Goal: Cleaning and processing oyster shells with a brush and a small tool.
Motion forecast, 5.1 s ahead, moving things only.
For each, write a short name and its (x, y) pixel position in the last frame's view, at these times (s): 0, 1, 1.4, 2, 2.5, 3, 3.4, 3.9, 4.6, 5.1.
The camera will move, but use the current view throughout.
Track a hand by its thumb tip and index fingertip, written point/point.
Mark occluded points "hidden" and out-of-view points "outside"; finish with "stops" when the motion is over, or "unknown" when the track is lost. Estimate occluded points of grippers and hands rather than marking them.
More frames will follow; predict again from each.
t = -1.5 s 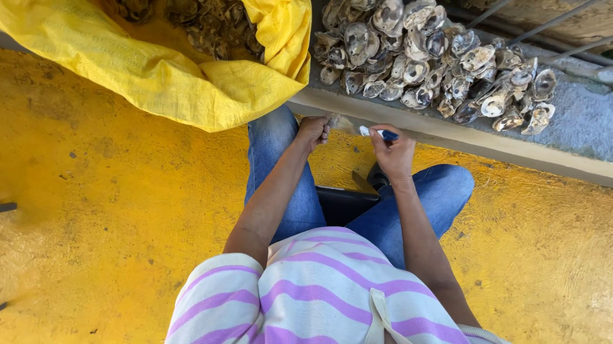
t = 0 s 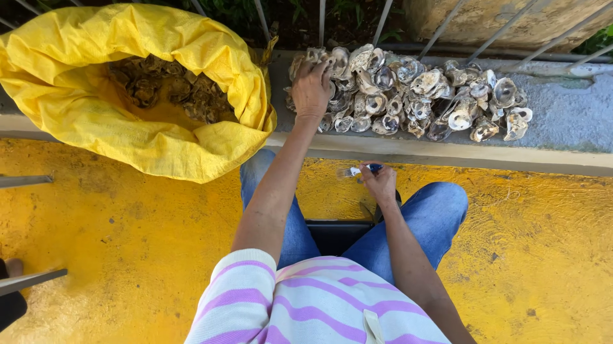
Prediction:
small brush with blue and white handle: (358, 170) (355, 185) (360, 185) (365, 179) (373, 163) (363, 167) (359, 170) (365, 162) (376, 163) (364, 166)
oyster shell: hidden hidden (201, 94) (335, 164) (326, 169) (329, 166) (329, 170) (333, 163) (333, 159) (327, 166)
left hand: (326, 74)/(324, 62) (211, 100)/(214, 98) (195, 103)/(192, 104) (328, 164)/(337, 155) (330, 176)/(327, 160) (332, 175)/(328, 157) (333, 176)/(330, 160) (335, 173)/(331, 155) (332, 155)/(335, 154) (322, 158)/(324, 167)
right hand: (361, 165)/(361, 166) (359, 177)/(360, 177) (364, 177)/(366, 178) (370, 174)/(371, 175) (380, 165)/(380, 163) (376, 166)/(375, 162) (368, 167)/(367, 166) (379, 158)/(378, 159) (384, 163)/(383, 162) (367, 166)/(367, 165)

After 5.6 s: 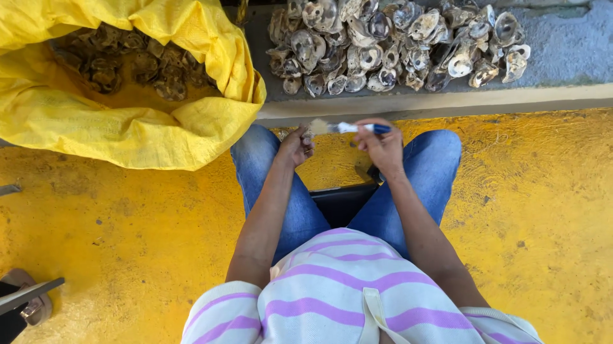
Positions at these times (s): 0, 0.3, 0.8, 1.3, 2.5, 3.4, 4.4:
small brush with blue and white handle: (351, 127) (350, 129) (363, 125) (358, 118) hidden (346, 140) (344, 156)
left hand: (302, 124)/(307, 132) (301, 126)/(306, 134) (306, 126)/(313, 129) (316, 137)/(305, 131) (487, 44)/(481, 20) (306, 103)/(310, 86) (144, 87)/(143, 85)
right hand: (363, 125)/(361, 122) (362, 126)/(360, 124) (366, 124)/(367, 121) (356, 122)/(359, 118) (363, 131)/(366, 127) (352, 133)/(352, 134) (347, 149)/(348, 150)

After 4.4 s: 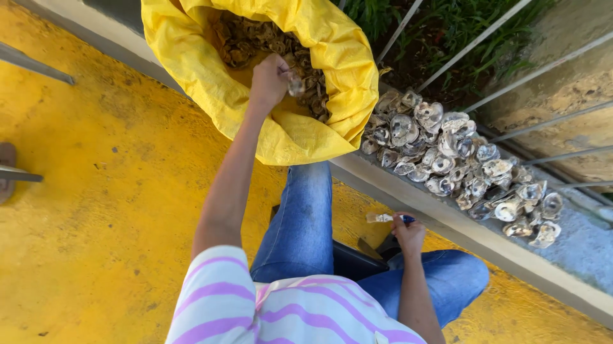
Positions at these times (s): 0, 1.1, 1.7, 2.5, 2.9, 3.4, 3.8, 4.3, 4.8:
small brush with blue and white handle: (389, 218) (410, 200) (414, 205) (419, 206) (419, 204) (412, 209) (413, 206) (402, 202) (414, 206)
oyster shell: (295, 84) (375, 186) (375, 187) (371, 188) (372, 188) (372, 183) (371, 181) (366, 186) (371, 184)
left hand: (286, 74)/(285, 72) (371, 190)/(371, 182) (368, 191)/(371, 182) (369, 185)/(365, 189) (371, 187)/(367, 189) (366, 179)/(366, 185) (366, 179)/(365, 182) (364, 188)/(360, 186) (368, 183)/(364, 184)
right hand: (395, 214)/(394, 215) (418, 200)/(418, 199) (419, 204)/(419, 203) (426, 207)/(425, 206) (429, 207)/(428, 205) (418, 209)/(418, 208) (418, 208)/(417, 206) (413, 206)/(412, 203) (423, 208)/(422, 206)

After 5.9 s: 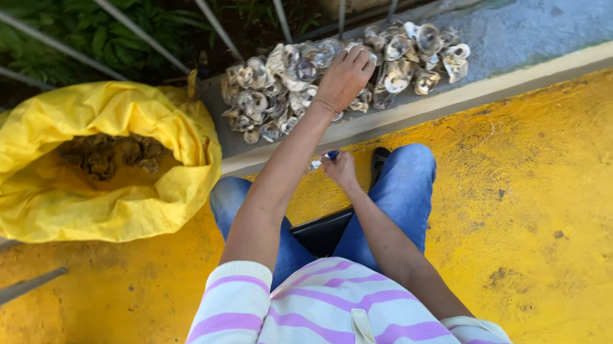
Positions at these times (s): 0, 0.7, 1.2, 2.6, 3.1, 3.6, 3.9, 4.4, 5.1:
small brush with blue and white handle: (318, 162) (329, 154) (316, 173) (319, 182) (335, 162) (336, 153) (328, 155) (326, 156) (325, 159)
oyster shell: hidden hidden hidden (93, 149) (275, 157) (312, 167) (305, 165) (303, 169) (300, 169)
left hand: (359, 70)/(364, 61) (359, 71)/(363, 65) (298, 121)/(299, 114) (96, 154)/(98, 157) (260, 156)/(286, 157) (311, 171)/(311, 159) (303, 169)/(302, 157) (309, 174)/(301, 162) (308, 174)/(300, 163)
right hand: (321, 156)/(321, 158) (322, 157)/(320, 161) (318, 165)/(318, 167) (319, 176)/(322, 177) (336, 158)/(339, 157) (347, 146)/(345, 147) (339, 149)/(337, 148) (336, 152)/(334, 151) (330, 155)/(331, 155)

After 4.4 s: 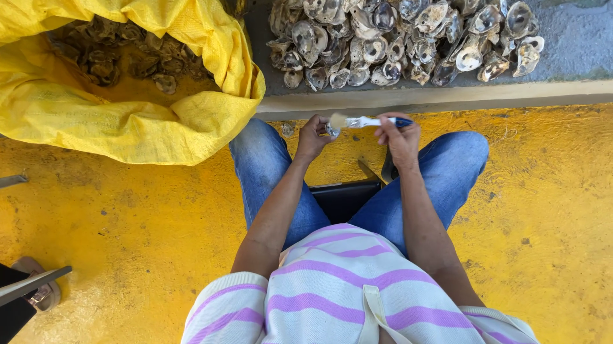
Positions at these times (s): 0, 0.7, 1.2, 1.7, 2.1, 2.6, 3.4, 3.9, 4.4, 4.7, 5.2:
small brush with blue and white handle: (370, 121) (366, 124) (367, 123) (364, 125) (354, 127) (351, 125) (355, 138) (365, 130) (369, 127) (370, 127) (364, 128)
oyster shell: (331, 129) (329, 128) (331, 129) (325, 132) (321, 128) (317, 125) (317, 126) (329, 110) outside outside hidden
left hand: (336, 136)/(331, 121) (336, 136)/(331, 121) (335, 138)/(329, 122) (321, 126)/(322, 136) (320, 127)/(318, 131) (311, 123)/(314, 128) (314, 126)/(316, 129) (322, 111)/(325, 118) (393, 7)/(391, 5) (400, 1)/outside (383, 40)/(385, 23)
right hand: (383, 119)/(380, 117) (373, 122)/(373, 121) (378, 120)/(376, 119) (375, 121)/(373, 121) (360, 128)/(359, 126) (361, 128)/(359, 124) (357, 137)/(359, 135) (368, 126)/(371, 126) (371, 123)/(371, 122) (371, 122)/(373, 122) (365, 123)/(367, 122)

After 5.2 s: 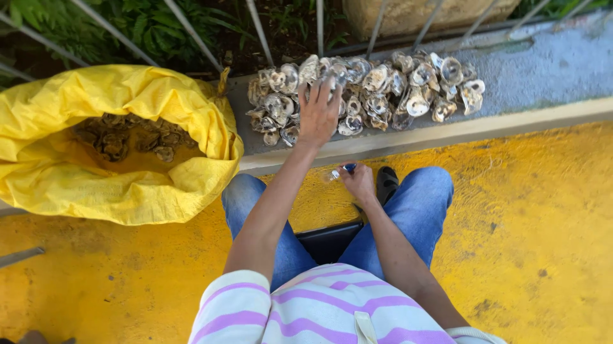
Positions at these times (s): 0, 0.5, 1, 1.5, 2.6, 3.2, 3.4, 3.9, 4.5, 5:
small brush with blue and white handle: (339, 172) (329, 178) (337, 181) (336, 180) (336, 178) (346, 165) (352, 167) (336, 168) (334, 168) (348, 166)
oyster shell: hidden hidden hidden hidden (145, 132) (318, 173) (312, 171) (314, 173) (312, 172) (307, 176)
left hand: (338, 100)/(337, 88) (117, 138)/(113, 128) (154, 119)/(154, 119) (175, 111)/(171, 99) (146, 135)/(127, 124) (317, 178)/(313, 163) (311, 176)/(308, 163) (314, 178)/(311, 164) (313, 177)/(310, 163) (308, 174)/(302, 164)
right hand: (339, 167)/(341, 167) (330, 172)/(333, 172) (336, 175)/(338, 177) (335, 174)/(337, 175) (336, 175)/(338, 174) (358, 160)/(356, 161) (354, 163)/(354, 164) (348, 163)/(346, 164) (343, 164)/(342, 164) (352, 161)/(353, 162)

